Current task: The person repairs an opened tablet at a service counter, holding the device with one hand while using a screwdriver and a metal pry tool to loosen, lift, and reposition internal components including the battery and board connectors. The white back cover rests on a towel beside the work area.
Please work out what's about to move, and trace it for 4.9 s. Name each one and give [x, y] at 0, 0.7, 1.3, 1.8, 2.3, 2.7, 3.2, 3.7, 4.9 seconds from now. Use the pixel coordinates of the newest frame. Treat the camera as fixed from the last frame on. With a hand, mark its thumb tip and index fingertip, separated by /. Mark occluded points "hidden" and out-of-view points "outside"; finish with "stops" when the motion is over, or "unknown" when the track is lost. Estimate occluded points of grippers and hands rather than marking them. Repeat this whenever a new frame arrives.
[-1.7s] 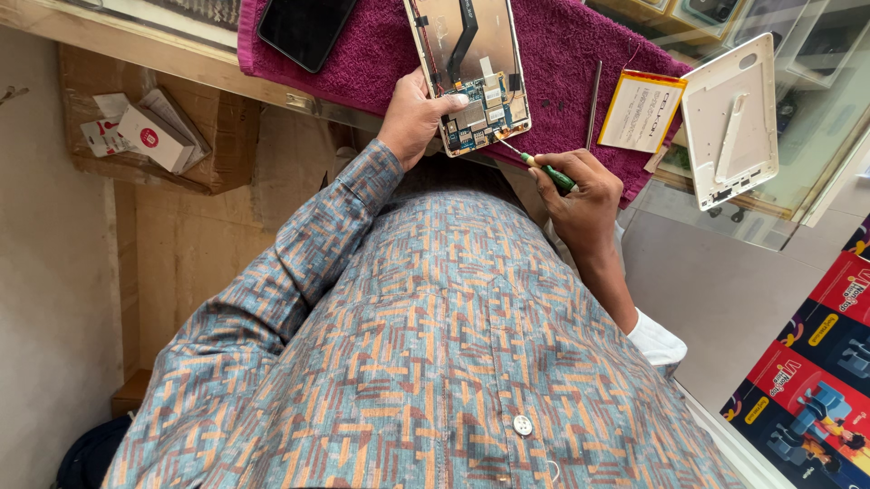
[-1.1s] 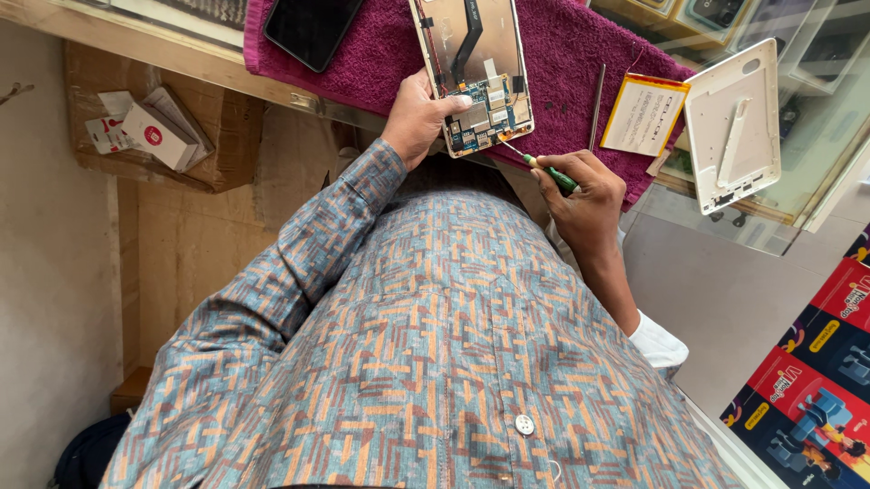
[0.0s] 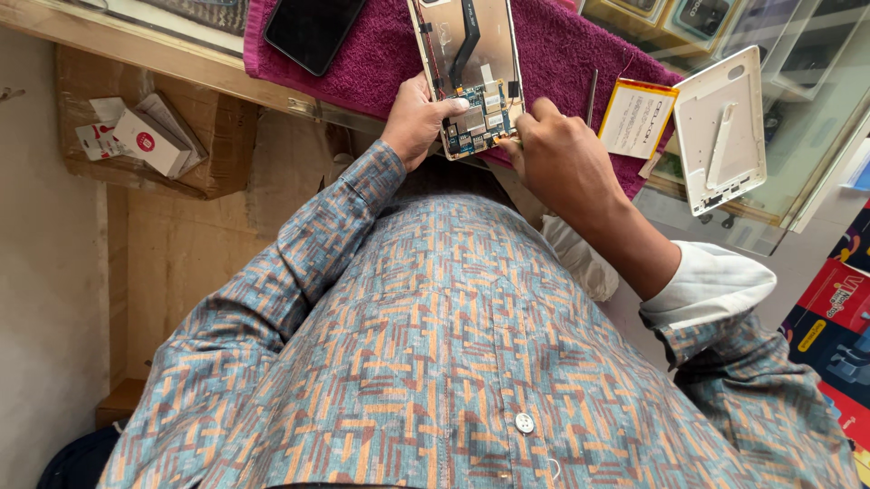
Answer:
green-handled screwdriver: [518, 143] [515, 140] [518, 139] [519, 140] [523, 142] [520, 144] [541, 154] [675, 195] [687, 198]
left hand: [496, 78]/[497, 44] [496, 77]/[496, 43] [498, 75]/[497, 41] [490, 65]/[496, 43] [473, 29]/[494, 42] [470, 26]/[493, 40] [469, 27]/[491, 41] stops
right hand: [486, 137]/[514, 128] [487, 135]/[497, 111] [493, 125]/[487, 86] [491, 131]/[496, 96] [487, 140]/[491, 97] [495, 149]/[512, 129] [526, 157]/[537, 146] [676, 160]/[686, 151] [679, 197]/[692, 142]

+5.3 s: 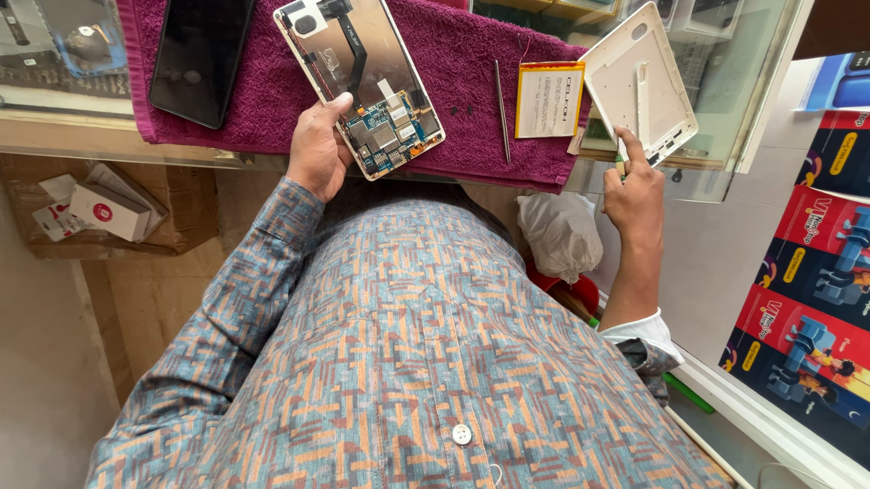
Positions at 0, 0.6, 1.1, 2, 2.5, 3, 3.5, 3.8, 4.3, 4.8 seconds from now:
opened tablet: [360, 82] [360, 80] [363, 80] [362, 82] [363, 83] [360, 74] [364, 52] [369, 45] [383, 24] [396, 38]
green-handled screwdriver: [621, 166] [631, 162] [560, 147] [492, 88] [478, 88] [478, 88] [478, 88] [478, 88] hidden hidden
left hand: [354, 58]/[377, 58] [353, 57]/[375, 61] [369, 56]/[387, 57] [380, 90]/[387, 63] [376, 86]/[388, 68] [347, 44]/[376, 47] [319, 60]/[352, 59] [316, 56]/[352, 72] [318, 22]/[362, 59] [325, 32]/[365, 74]
right hand: [614, 162]/[617, 108] [626, 158]/[626, 112] [560, 125]/[545, 92] [489, 66]/[506, 31] [431, 119]/[426, 110] [450, 119]/[451, 109] [469, 132]/[483, 120] [461, 159]/[482, 138] [475, 163]/[490, 139] [479, 184]/[498, 161]

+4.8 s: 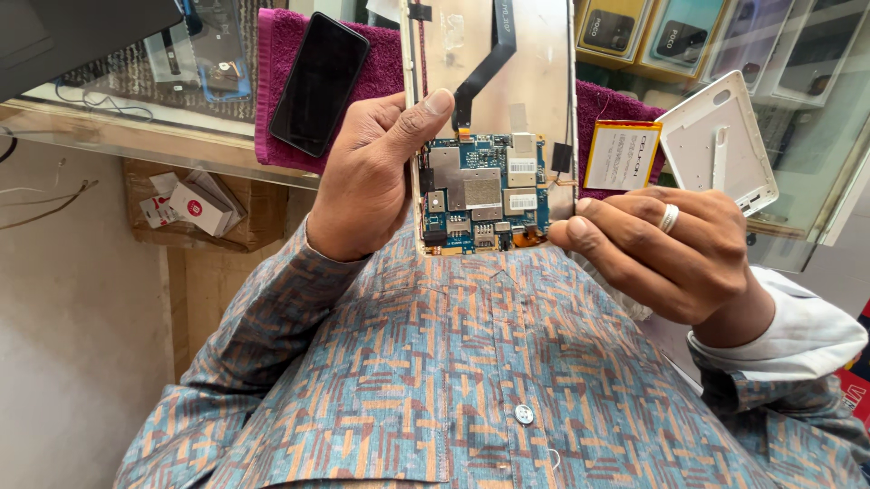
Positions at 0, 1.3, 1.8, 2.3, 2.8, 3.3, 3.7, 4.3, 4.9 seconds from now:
opened tablet: [492, 102] [485, 123] [482, 118] [476, 93] [466, 94] [475, 116] [488, 207] [487, 183] [480, 192]
left hand: [433, 95]/[460, 129] [418, 128]/[460, 152] [407, 129]/[436, 167] [406, 133]/[452, 139] [423, 151]/[448, 156] [423, 242]/[444, 199] [373, 181]/[449, 177] [426, 206]/[469, 154] [430, 201]/[465, 149]
right hand: [551, 236]/[574, 219] [569, 264]/[579, 244] [709, 186]/[696, 146] [588, 221]/[573, 157] [555, 213]/[577, 131] [627, 191]/[614, 102] [672, 173]/[618, 97] [718, 88]/[669, 25] [646, 85]/[652, 70]

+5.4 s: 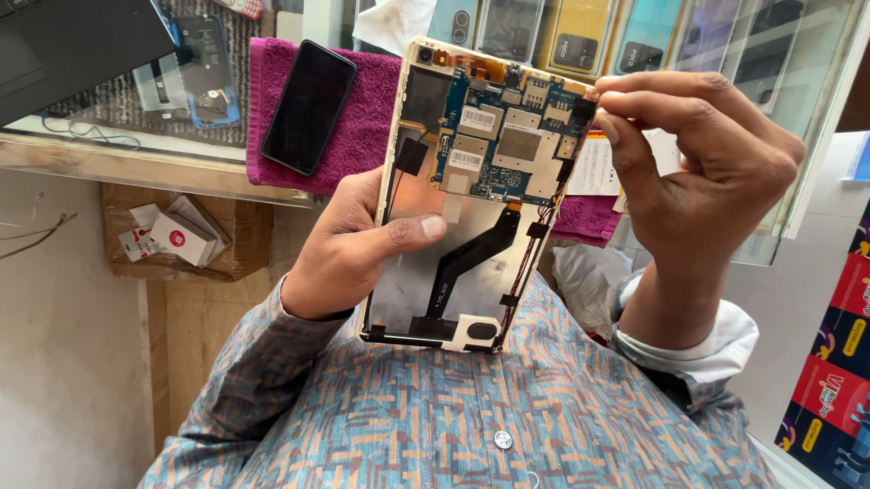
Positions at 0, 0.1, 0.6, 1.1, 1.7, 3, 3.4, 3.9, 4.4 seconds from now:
opened tablet: [474, 198] [473, 203] [413, 194] [461, 233] [468, 246] [469, 230] stops
metal tweezers pry tool: hidden hidden [555, 166] [596, 184] [689, 225] [626, 231] [621, 233] [618, 233] [604, 229]
left hand: [434, 223]/[447, 203] [431, 219]/[448, 197] [377, 196]/[397, 163] [414, 192]/[440, 189] [420, 203]/[454, 193] [426, 213]/[454, 184] [425, 218]/[457, 190] [428, 221]/[459, 186] [433, 220]/[462, 185]
right hand: [603, 106]/[614, 101] [603, 103]/[608, 99] [560, 169]/[567, 160] [550, 178]/[561, 163] [667, 208]/[684, 188] [600, 198]/[614, 199] [593, 200]/[607, 200] [591, 203]/[606, 200] [573, 191]/[581, 195]

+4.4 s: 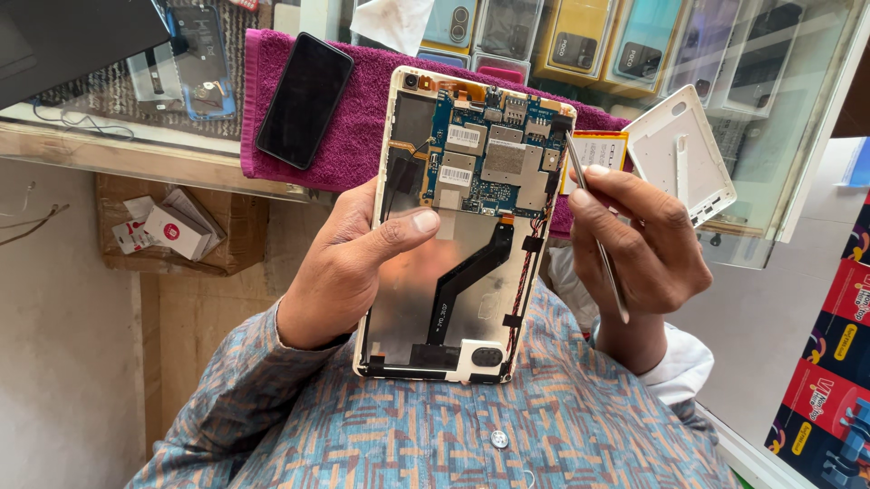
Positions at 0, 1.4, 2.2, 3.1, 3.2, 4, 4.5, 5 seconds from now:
opened tablet: [465, 225] [476, 238] [462, 238] [463, 242] [461, 241] [463, 244] [466, 234] [464, 233]
metal tweezers pry tool: [598, 228] [613, 229] [732, 139] [581, 149] [588, 147] [575, 150] [616, 98] [619, 105]
left hand: [426, 215]/[457, 181] [433, 209]/[463, 182] [426, 217]/[459, 186] [434, 224]/[469, 202] [434, 224]/[468, 201] [437, 225]/[469, 207] [437, 223]/[476, 192] [436, 222]/[474, 193]
right hand: [568, 190]/[576, 193] [594, 193]/[604, 196] [674, 162]/[666, 149] [572, 142]/[594, 138] [571, 141]/[595, 139] [573, 148]/[592, 138] [593, 124]/[604, 135] [602, 133]/[596, 125]

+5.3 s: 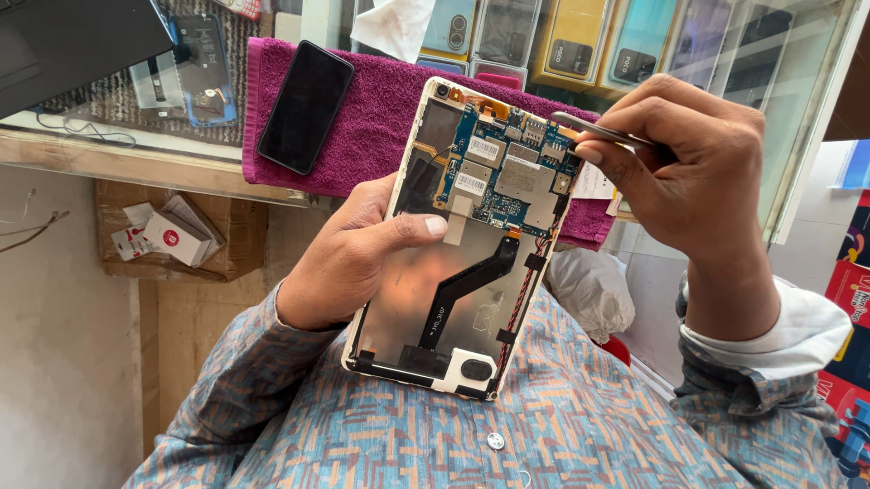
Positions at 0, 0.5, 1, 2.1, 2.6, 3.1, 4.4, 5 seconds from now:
opened tablet: [464, 236] [463, 238] [459, 237] [476, 243] [482, 249] [487, 240] [481, 224] [462, 214]
metal tweezers pry tool: [612, 134] [604, 109] [609, 104] [650, 161] [647, 147] [713, 144] [684, 66] [612, 53]
left hand: [437, 225]/[473, 199] [436, 228]/[474, 197] [429, 228]/[466, 199] [455, 265]/[481, 226] [464, 276]/[486, 224] [457, 267]/[485, 217] [442, 240]/[474, 205] [423, 202]/[456, 175]
right hand: [576, 140]/[598, 130] [578, 131]/[599, 135] [582, 132]/[590, 123] [608, 160]/[638, 150] [603, 156]/[639, 151] [635, 167]/[676, 132] [657, 112]/[640, 112] [621, 103]/[585, 103]

